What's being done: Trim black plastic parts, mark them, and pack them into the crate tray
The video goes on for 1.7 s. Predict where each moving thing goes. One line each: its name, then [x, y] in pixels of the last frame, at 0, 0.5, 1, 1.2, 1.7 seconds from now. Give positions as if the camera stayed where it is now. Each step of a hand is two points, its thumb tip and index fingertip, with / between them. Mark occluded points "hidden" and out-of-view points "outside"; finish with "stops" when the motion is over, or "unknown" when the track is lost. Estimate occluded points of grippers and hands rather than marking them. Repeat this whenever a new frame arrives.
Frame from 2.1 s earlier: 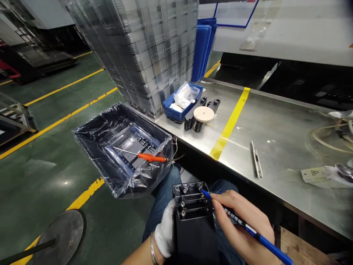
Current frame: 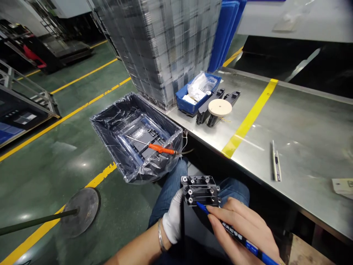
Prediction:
blue marker pen: [237, 235] [247, 235] [256, 231] [264, 233] [270, 242]
left hand: [192, 184]/[210, 198] [189, 186]/[210, 201] [191, 186]/[213, 195] [187, 186]/[202, 198] unknown
right hand: [213, 216]/[206, 212] [226, 221]/[220, 212] [231, 211]/[226, 203] [234, 208]/[229, 201] [241, 214]/[236, 209]

